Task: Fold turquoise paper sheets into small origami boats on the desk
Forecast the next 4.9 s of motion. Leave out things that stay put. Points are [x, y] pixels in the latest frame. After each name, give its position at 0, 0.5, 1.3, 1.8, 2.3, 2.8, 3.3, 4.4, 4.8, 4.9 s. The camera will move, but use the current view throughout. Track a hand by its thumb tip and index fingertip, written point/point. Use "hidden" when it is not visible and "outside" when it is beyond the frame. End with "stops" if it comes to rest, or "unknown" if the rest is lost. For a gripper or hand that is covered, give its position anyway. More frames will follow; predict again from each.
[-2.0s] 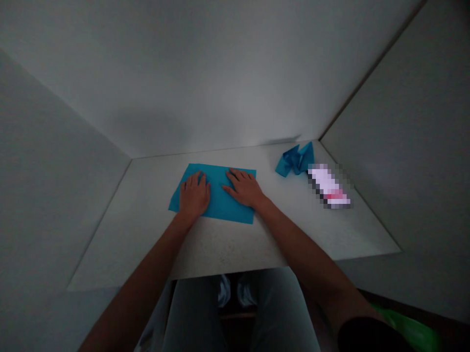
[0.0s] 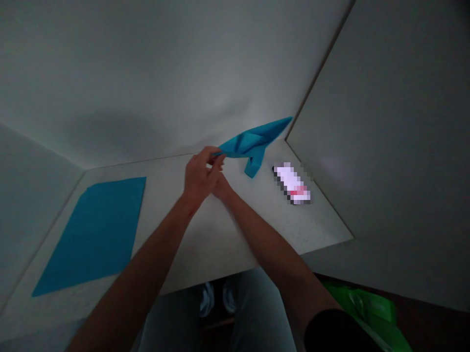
turquoise origami paper boat: [250, 140] [199, 165] [207, 170] [197, 190] [197, 191] [193, 184] [191, 183] [204, 180] [194, 180] [192, 178]
left hand: [223, 156]/[220, 154] [195, 185]/[195, 184] [202, 192]/[203, 186] [191, 178]/[185, 180] [184, 174]/[185, 179] [164, 168]/[168, 177] [181, 171]/[174, 169] [191, 181]/[197, 174] [180, 173]/[182, 172] [175, 170]/[178, 171]
right hand: [197, 172]/[199, 178] [206, 162]/[209, 157] [209, 165]/[209, 164] [196, 185]/[191, 167] [198, 183]/[194, 173] [198, 179]/[196, 174] [202, 174]/[199, 165] [199, 169]/[205, 172] [197, 173]/[209, 180] [202, 170]/[211, 178]

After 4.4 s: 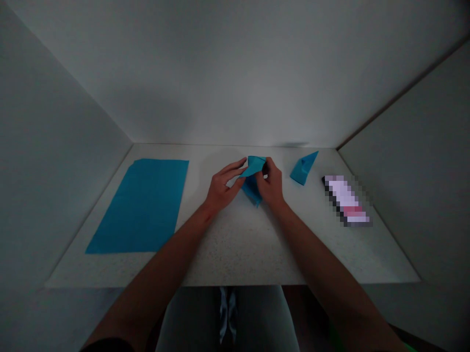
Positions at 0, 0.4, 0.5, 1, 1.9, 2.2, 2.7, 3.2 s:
turquoise origami paper boat: [253, 177] [242, 176] [240, 172] [249, 171] [237, 150] [243, 151] [239, 164] [217, 158]
left hand: [246, 177]/[251, 170] [235, 165]/[235, 164] [230, 161]/[229, 163] [216, 154]/[218, 157] [204, 151]/[204, 158] [226, 157]/[226, 160] [223, 159]/[224, 164] [164, 155]/[166, 162]
right hand: [252, 165]/[255, 169] [252, 169]/[261, 179] [258, 167]/[262, 177] [290, 154]/[274, 155] [266, 156]/[262, 157] [264, 156]/[259, 157] [259, 160]/[249, 158] [266, 157]/[266, 159]

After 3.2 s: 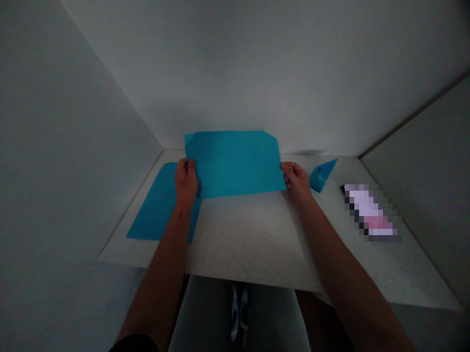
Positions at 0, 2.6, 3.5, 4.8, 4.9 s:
turquoise origami paper boat: [235, 163] [172, 203] stops
turquoise origami paper boat: [322, 176] [326, 151] [263, 192] [258, 188] [254, 188]
left hand: [191, 160]/[192, 166] [287, 161]/[293, 160] [258, 180]/[256, 168] [250, 172]/[248, 175] [248, 172]/[246, 173]
right hand: [282, 164]/[281, 166] [265, 174]/[265, 178] [262, 184]/[261, 184] [261, 178]/[260, 175] [267, 179]/[266, 174]

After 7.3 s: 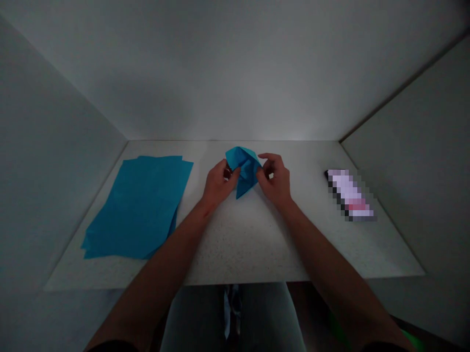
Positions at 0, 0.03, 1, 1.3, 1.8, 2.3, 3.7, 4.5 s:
turquoise origami paper boat: [244, 169] [244, 169] [238, 172] [248, 180] [243, 170] [245, 164] [257, 196] [253, 197]
right hand: [258, 170]/[259, 157] [258, 170]/[259, 157] [248, 177]/[246, 172] [246, 179]/[252, 170] [257, 169]/[259, 170] [277, 151]/[273, 158] [262, 166]/[256, 160] [262, 184]/[264, 167]

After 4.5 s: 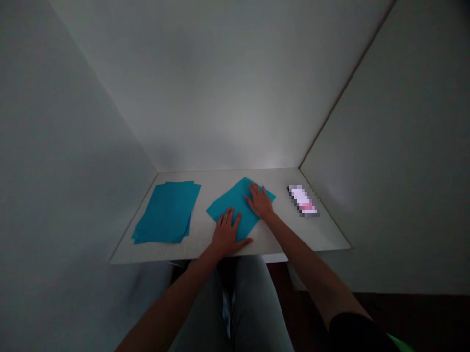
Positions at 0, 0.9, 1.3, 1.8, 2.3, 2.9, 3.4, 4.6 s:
turquoise origami paper boat: [241, 205] [231, 226] [234, 227] [237, 232] [237, 240] [238, 226] [239, 223] [237, 234]
left hand: [250, 239]/[239, 213] [232, 261]/[233, 239] [222, 239]/[221, 221] [214, 268]/[221, 231] [209, 257]/[222, 236] [212, 214]/[213, 216] [215, 218]/[216, 217] [228, 233]/[222, 214]
right hand: [246, 197]/[248, 186] [250, 227]/[247, 217] [251, 227]/[245, 222] [255, 234]/[248, 225] [264, 268]/[255, 237] [261, 214]/[261, 216] [259, 221]/[259, 219] [244, 235]/[246, 216]

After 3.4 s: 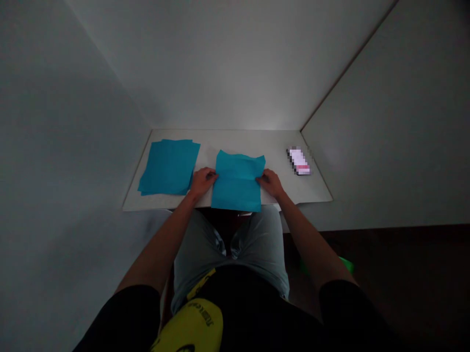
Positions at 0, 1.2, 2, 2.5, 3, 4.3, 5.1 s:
turquoise origami paper boat: [239, 181] [236, 189] [237, 187] [235, 192] [236, 189] [228, 186] [237, 190]
left hand: [216, 176]/[216, 175] [229, 188]/[223, 173] [236, 194]/[238, 192] [223, 189]/[217, 174] [239, 192]/[237, 180] [225, 188]/[219, 178] [236, 198]/[235, 181]
right hand: [257, 179]/[258, 178] [244, 190]/[245, 175] [270, 183]/[263, 175] [258, 188]/[258, 180] [256, 186]/[257, 182] [234, 180]/[231, 171] [245, 185]/[240, 179]

